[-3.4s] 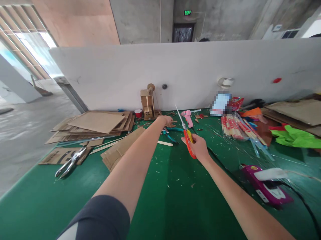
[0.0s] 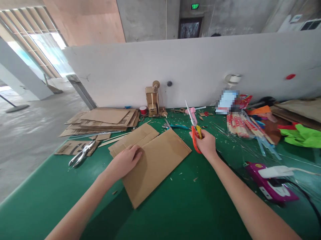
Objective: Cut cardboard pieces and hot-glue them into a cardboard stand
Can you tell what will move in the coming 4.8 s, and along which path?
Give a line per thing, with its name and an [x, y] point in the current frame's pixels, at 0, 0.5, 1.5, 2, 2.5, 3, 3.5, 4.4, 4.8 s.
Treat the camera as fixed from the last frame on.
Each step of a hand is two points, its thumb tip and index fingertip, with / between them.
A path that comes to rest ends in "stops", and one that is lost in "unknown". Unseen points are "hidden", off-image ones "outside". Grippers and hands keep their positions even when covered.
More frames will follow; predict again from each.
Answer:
red and yellow scissors: [195, 129] [189, 132] [189, 135] [195, 133] stops
large plain cardboard sheet: [153, 165] [161, 164] [156, 176] [143, 176] [139, 174] stops
printed cardboard strip: [135, 142] [137, 146] [152, 159] [138, 164] [145, 162] [146, 161] [146, 161] [162, 195] [162, 195]
left hand: [141, 152]/[141, 153] [140, 142]/[133, 132] [169, 169]/[165, 148] [148, 175]/[154, 153] [158, 175]/[162, 154] [160, 174]/[163, 152] [157, 160]/[163, 153] [169, 183]/[169, 167] [163, 192]/[170, 175]
right hand: [190, 132]/[196, 137] [186, 136]/[192, 138] [189, 140]/[193, 140] [195, 138]/[200, 137] [181, 140]/[180, 135] [173, 154]/[170, 149] [171, 162]/[169, 153] [171, 151]/[168, 151] [172, 154]/[169, 153]

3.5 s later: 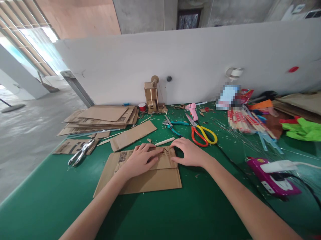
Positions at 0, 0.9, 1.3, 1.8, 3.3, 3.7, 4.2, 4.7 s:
printed cardboard strip: [147, 160] [164, 196] [164, 196] [161, 203] [137, 193] [151, 182] [151, 180] [151, 174]
left hand: [158, 158]/[164, 150] [171, 181]/[171, 164] [165, 190]/[171, 172] [165, 211]/[170, 184] [138, 212]/[170, 195] [165, 200]/[179, 189] [167, 192]/[180, 186] [167, 188]/[179, 182]
right hand: [172, 159]/[170, 150] [172, 148]/[169, 148] [173, 151]/[170, 150] [171, 154]/[171, 152] [170, 151]/[168, 156] [168, 144]/[165, 148] [171, 144]/[171, 151] [172, 139]/[168, 139]

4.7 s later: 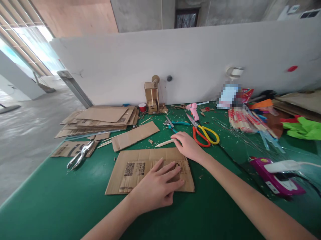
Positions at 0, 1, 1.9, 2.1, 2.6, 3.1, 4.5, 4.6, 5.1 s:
large plain cardboard sheet: [150, 170] [150, 170] [150, 170] [150, 170] [150, 170] [145, 178] [146, 174] [146, 174] [151, 155]
printed cardboard strip: [154, 176] [155, 176] [155, 176] [156, 176] [154, 186] [154, 202] [169, 210] [171, 207] [178, 177]
white pen: [166, 142] [168, 148] [179, 151] [193, 150] [186, 138] [186, 141] [174, 143] [175, 142] [173, 127]
left hand: [171, 190]/[184, 184] [172, 192]/[185, 180] [173, 191]/[184, 180] [172, 191]/[184, 180] [174, 197]/[183, 192] [180, 217]/[182, 183] [163, 203]/[173, 181] [165, 199]/[172, 177] [174, 169]/[173, 153]
right hand: [175, 140]/[170, 139] [167, 143]/[167, 148] [178, 145]/[179, 152] [188, 144]/[192, 151] [185, 141]/[183, 137] [187, 141]/[185, 140] [177, 153]/[172, 152] [177, 152]/[173, 152] [180, 136]/[174, 134]

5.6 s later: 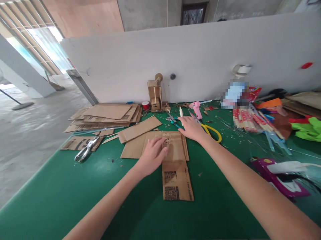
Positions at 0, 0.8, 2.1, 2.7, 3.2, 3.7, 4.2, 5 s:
red and yellow scissors: [206, 128] [206, 128] [206, 128] [206, 128] [206, 128] [206, 128] [197, 127] [189, 122]
plain cardboard strip: [139, 129] [135, 130] [128, 130] stops
white pen: [181, 113] [176, 113] [173, 110] [163, 111] [159, 115] [177, 109] [199, 119] [196, 112]
teal-handled pliers: [175, 122] [175, 122] [162, 111] [161, 107] [160, 115] stops
slim silver utility knife: hidden hidden [154, 123] [153, 122] [141, 119] [153, 112] [149, 112] [149, 112]
left hand: [165, 146]/[166, 138] [128, 136]/[131, 126] [147, 123]/[148, 125] [147, 125]/[147, 125] [132, 121]/[134, 121] [147, 113]/[148, 113] [158, 131]/[156, 128] [153, 152]/[152, 143]
right hand: [180, 128]/[177, 119] [176, 134]/[174, 120] [168, 122]/[168, 110] [166, 117]/[163, 118] [159, 120]/[158, 119] [174, 114]/[172, 111] [194, 134]/[198, 126] [184, 130]/[191, 118]

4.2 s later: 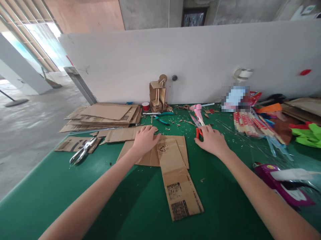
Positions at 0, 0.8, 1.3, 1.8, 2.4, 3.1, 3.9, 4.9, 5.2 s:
red and yellow scissors: [200, 131] [192, 126] [183, 119] stops
printed cardboard strip: [176, 177] [176, 177] [176, 177] [186, 193] [183, 190] [197, 182] [199, 184] stops
white pen: [202, 123] [199, 115] [181, 108] [189, 136] [198, 137] [194, 136] [180, 137] [178, 137] [176, 141]
left hand: [159, 134]/[157, 131] [154, 156]/[153, 146] [155, 159]/[154, 149] [176, 185]/[177, 162] [173, 178]/[178, 159] [187, 170]/[184, 152] [189, 171]/[186, 160] [201, 173]/[191, 157] [205, 175]/[193, 158]
right hand: [196, 138]/[200, 129] [186, 133]/[193, 122] [176, 122]/[178, 114] [185, 140]/[183, 135] [193, 133]/[194, 136] [186, 132]/[189, 138] [171, 134]/[174, 139] [171, 136]/[175, 142] [169, 140]/[175, 144]

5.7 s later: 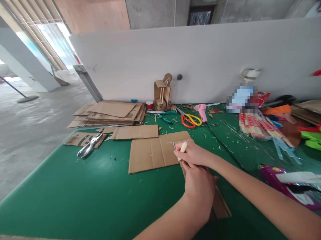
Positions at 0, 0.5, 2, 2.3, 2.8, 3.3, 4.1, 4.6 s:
red and yellow scissors: [188, 119] [188, 119] [188, 119] [188, 119] [188, 119] [188, 118] [187, 118] [198, 118]
large plain cardboard sheet: [160, 152] [160, 152] [160, 152] [164, 155] [164, 156] [171, 138] [149, 125] [147, 112]
printed cardboard strip: [203, 180] [201, 178] [137, 131] [134, 133] [134, 133] hidden hidden hidden
white pen: [183, 149] [204, 133] [202, 133] [202, 132] [206, 133] stops
left hand: [212, 177]/[198, 163] [213, 182]/[196, 160] [167, 140]/[166, 132] [170, 150]/[168, 133] [169, 151]/[167, 136] [159, 131]/[157, 132] [143, 121]/[137, 118] [137, 110]/[132, 111]
right hand: [176, 152]/[184, 157] [193, 128]/[190, 129] [205, 138]/[200, 130] [203, 135]/[198, 128] [190, 140]/[189, 132] [209, 119]/[203, 117] [190, 124]/[189, 121] [193, 126]/[198, 129]

